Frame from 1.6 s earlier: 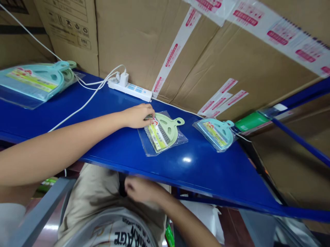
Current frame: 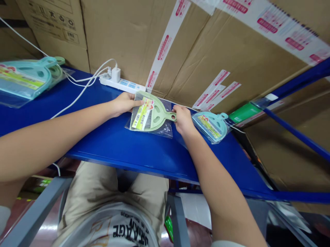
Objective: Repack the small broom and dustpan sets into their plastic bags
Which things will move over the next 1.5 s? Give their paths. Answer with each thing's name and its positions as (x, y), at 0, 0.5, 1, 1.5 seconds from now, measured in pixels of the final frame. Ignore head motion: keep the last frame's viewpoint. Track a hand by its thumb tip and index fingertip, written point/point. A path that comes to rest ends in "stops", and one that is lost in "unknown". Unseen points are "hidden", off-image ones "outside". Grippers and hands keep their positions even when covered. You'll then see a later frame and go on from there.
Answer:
green dustpan and brush set: (151, 114) (148, 111) (146, 110) (144, 97)
clear plastic bag: (156, 119) (157, 119) (168, 117) (176, 114)
left hand: (144, 104)/(145, 103) (140, 102)/(142, 101) (139, 101)/(141, 98) (133, 88)/(133, 88)
right hand: (170, 108)/(172, 107) (182, 107)/(181, 108) (182, 107)/(183, 109) (180, 104)/(180, 100)

